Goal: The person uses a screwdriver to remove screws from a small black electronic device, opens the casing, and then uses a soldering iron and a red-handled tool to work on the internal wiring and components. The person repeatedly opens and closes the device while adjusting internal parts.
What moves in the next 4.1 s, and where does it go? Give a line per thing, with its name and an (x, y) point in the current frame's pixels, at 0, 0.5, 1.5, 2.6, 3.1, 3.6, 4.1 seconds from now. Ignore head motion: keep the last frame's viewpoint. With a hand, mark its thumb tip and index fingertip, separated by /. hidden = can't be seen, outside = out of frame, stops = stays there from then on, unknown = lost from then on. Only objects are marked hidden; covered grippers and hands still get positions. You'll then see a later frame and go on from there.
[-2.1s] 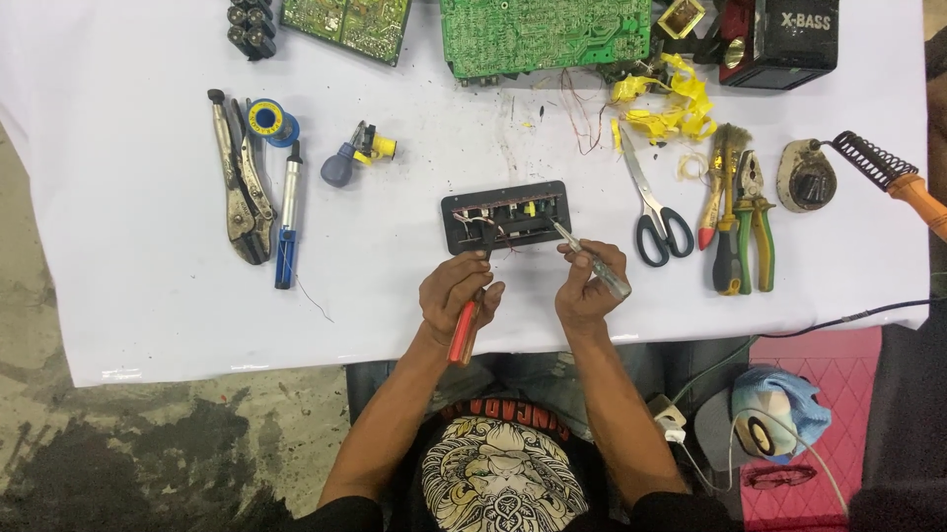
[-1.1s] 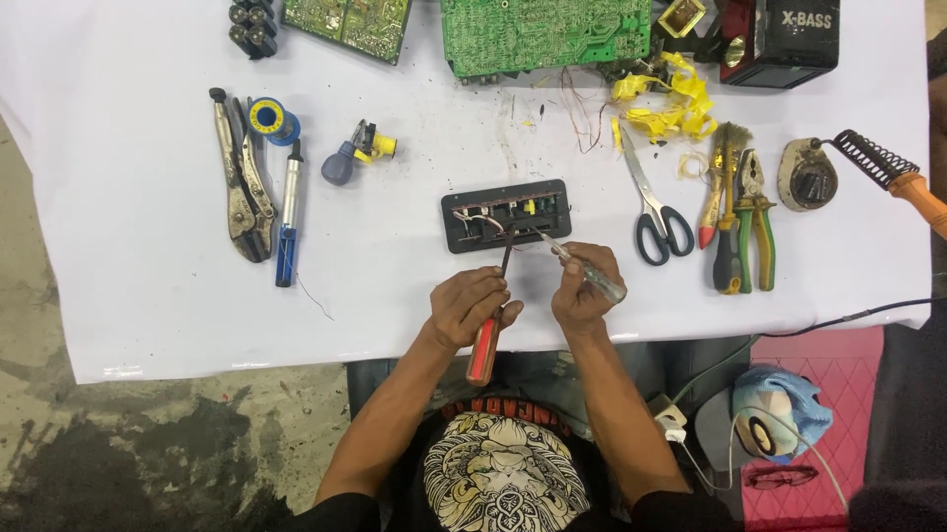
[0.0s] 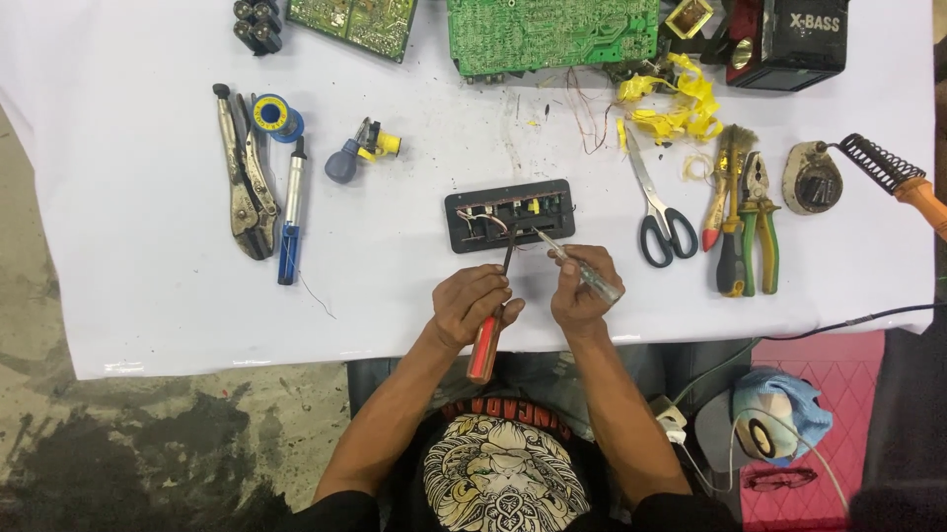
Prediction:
red-handled screwdriver: (493, 313) (490, 316) (493, 316) (486, 324) (481, 322) (481, 314) (458, 287)
clear-handled tester screwdriver: (576, 265) (582, 262) (572, 264) (555, 270) (607, 267) (545, 218) (529, 187)
small black electronic device: (509, 214) (509, 214) (509, 214) (509, 214) (509, 214) (506, 210) (497, 183)
left hand: (521, 300)/(510, 292) (517, 301)/(508, 293) (520, 300)/(508, 294) (512, 302)/(502, 298) (503, 302)/(499, 298) (506, 300)/(499, 292) (484, 270)/(474, 267)
right hand: (571, 260)/(565, 254) (577, 257)/(572, 250) (566, 262)/(563, 255) (545, 272)/(547, 260) (574, 275)/(574, 265) (516, 236)/(513, 222) (504, 211)/(500, 195)

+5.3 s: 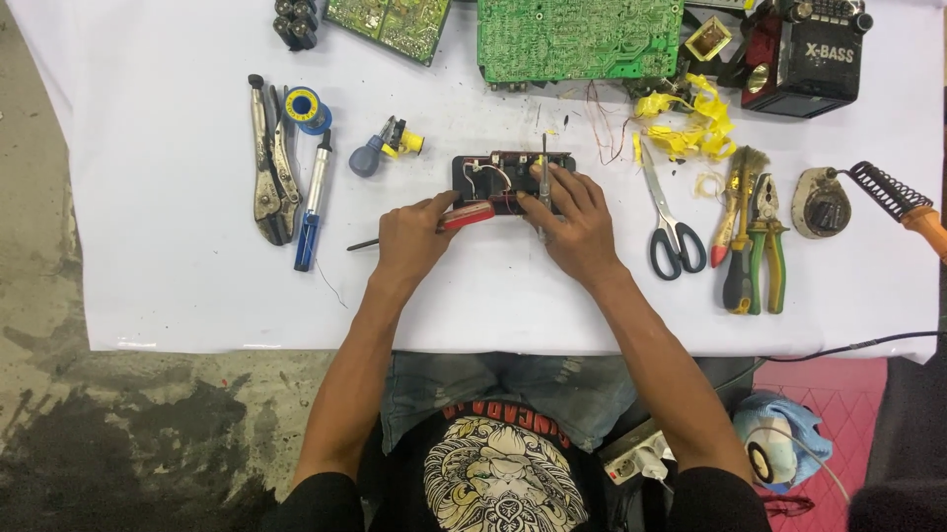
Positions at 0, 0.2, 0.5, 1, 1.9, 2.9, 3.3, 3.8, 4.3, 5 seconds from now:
red-handled screwdriver: (436, 226) (436, 228) (436, 228) (443, 213) (470, 255) (488, 238) (473, 243) (477, 229) (480, 237) (477, 239)
clear-handled tester screwdriver: (545, 186) (544, 184) (551, 192) (588, 230) (579, 235) (585, 222) stops
left hand: (453, 226)/(454, 196) (454, 228)/(456, 198) (457, 228)/(455, 195) (485, 212)/(484, 170) (508, 247)/(489, 238) (528, 209)/(505, 211) (510, 216)/(488, 206) (497, 212)/(496, 199) (500, 217)/(497, 210) (493, 207)/(494, 203)
right hand: (524, 211)/(520, 198) (529, 205)/(523, 198) (526, 215)/(523, 204) (590, 248)/(587, 210) (576, 244)/(572, 226) (583, 225)/(577, 215) (583, 224)/(577, 214) (583, 223)/(576, 214) (590, 225)/(583, 212) (579, 228)/(576, 212)

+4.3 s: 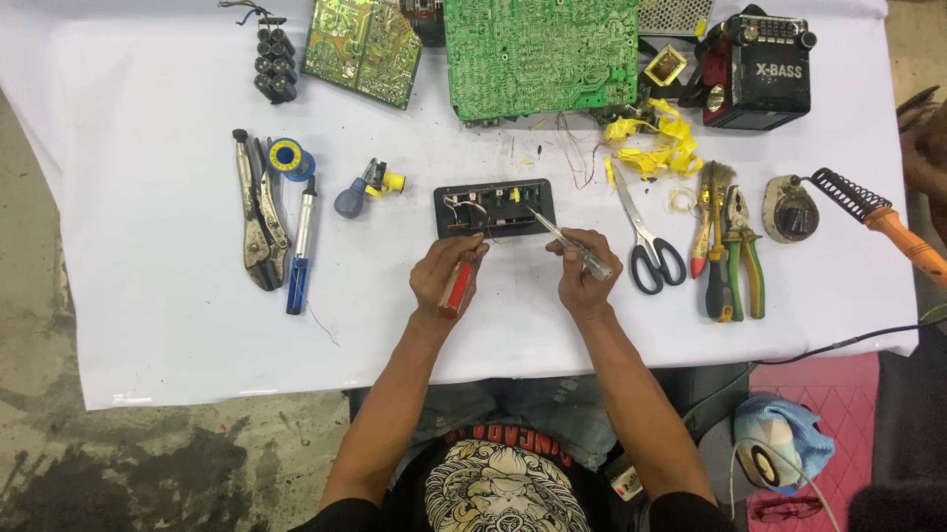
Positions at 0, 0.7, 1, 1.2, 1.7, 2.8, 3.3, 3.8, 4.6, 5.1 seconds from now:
red-handled screwdriver: (465, 267) (461, 270) (462, 271) (467, 270) (471, 270) (488, 280) (493, 282) (486, 278) (493, 280) (495, 283)
left hand: (482, 247)/(479, 241) (475, 238)/(475, 234) (482, 242)/(481, 240) (488, 242)/(485, 240) (488, 240)/(484, 238) (501, 254)/(495, 252) (509, 257)/(504, 253) stops

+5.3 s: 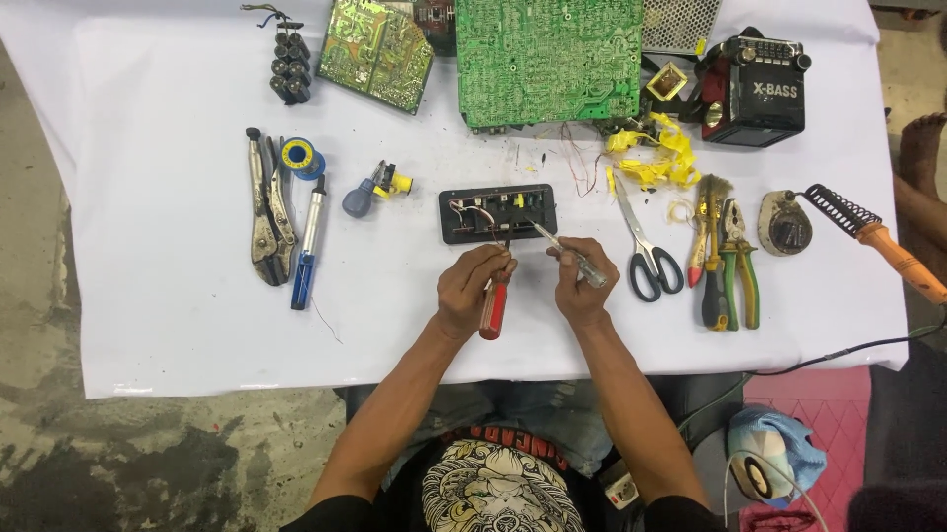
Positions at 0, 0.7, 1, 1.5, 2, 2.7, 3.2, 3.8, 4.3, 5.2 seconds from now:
red-handled screwdriver: (499, 282) (474, 285) (480, 284) (487, 290) (488, 290) (487, 293) (490, 294) (489, 294) (476, 288) (450, 278)
left hand: (514, 261)/(510, 257) (490, 260)/(485, 258) (495, 261)/(491, 259) (501, 264)/(496, 262) (501, 264)/(499, 261) (501, 265)/(499, 261) (504, 268)/(503, 263) (503, 266)/(501, 263) (490, 260)/(486, 255) (475, 248)/(468, 246)

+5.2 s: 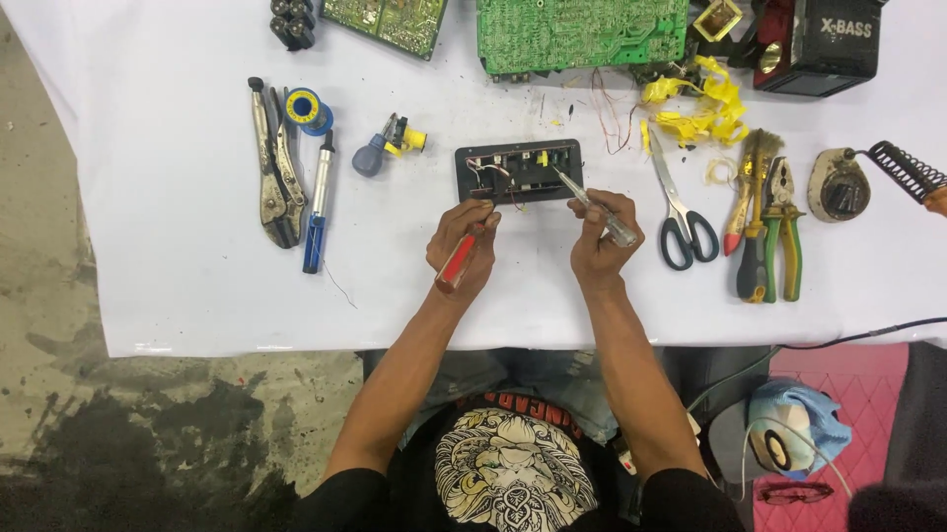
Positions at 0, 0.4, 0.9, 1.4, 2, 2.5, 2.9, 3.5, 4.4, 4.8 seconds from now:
red-handled screwdriver: (468, 242) (484, 237) (477, 241) (466, 190) (491, 200) (487, 198) (492, 200) (497, 195) (492, 190) (487, 187)
left hand: (494, 211)/(487, 209) (503, 208)/(500, 204) (499, 210)/(495, 208) (500, 176)/(493, 181) (517, 174)/(507, 178) (514, 176)/(503, 180) (518, 178)/(505, 177) (515, 178)/(507, 178) (505, 176)/(497, 183) (501, 173)/(491, 184)
right hand: (591, 206)/(587, 194) (589, 214)/(587, 200) (585, 210)/(586, 203) (592, 208)/(593, 192) (584, 202)/(585, 194) (586, 204)/(586, 195) (590, 203)/(592, 193) (604, 202)/(604, 190) (599, 202)/(600, 190) (603, 224)/(605, 205)

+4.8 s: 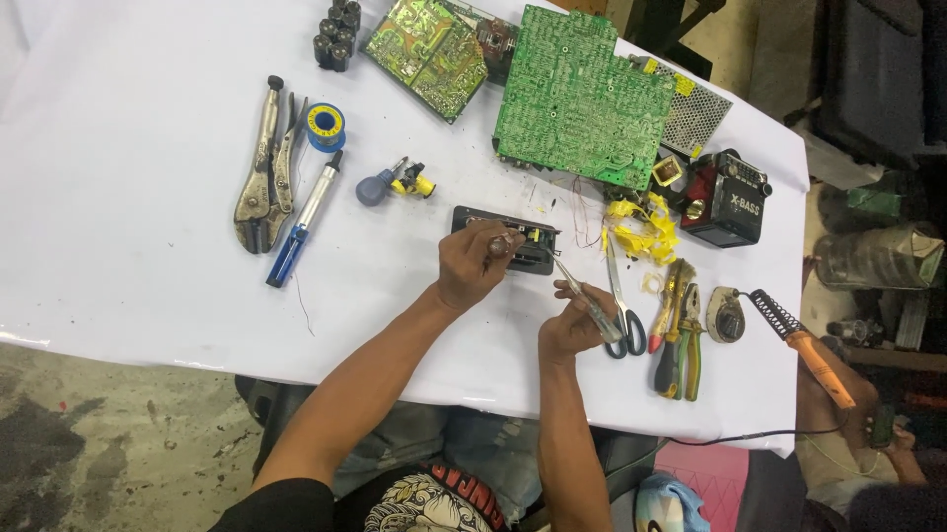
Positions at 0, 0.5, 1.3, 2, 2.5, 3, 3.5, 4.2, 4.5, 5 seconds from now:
red-handled screwdriver: (503, 244) (510, 252) (509, 247) (508, 253) (486, 257) (468, 256) (459, 253) stops
clear-handled tester screwdriver: (583, 297) (573, 286) (570, 291) (561, 281) (578, 293) (578, 287) (582, 288) (575, 297) (551, 287) (549, 286)
left hand: (521, 235)/(507, 242) (520, 241)/(515, 240) (519, 240)/(514, 241) (519, 240)/(517, 238) (518, 241)/(511, 245) (502, 238)/(499, 245) (493, 239)/(489, 247) stops
right hand: (584, 302)/(585, 286) (566, 281)/(569, 275) (573, 296)/(573, 284) (557, 279)/(559, 270) (575, 289)/(575, 282) (570, 278)/(569, 274) (577, 283)/(576, 276) (571, 292)/(569, 285) (539, 275)/(548, 271) (538, 280)/(545, 273)

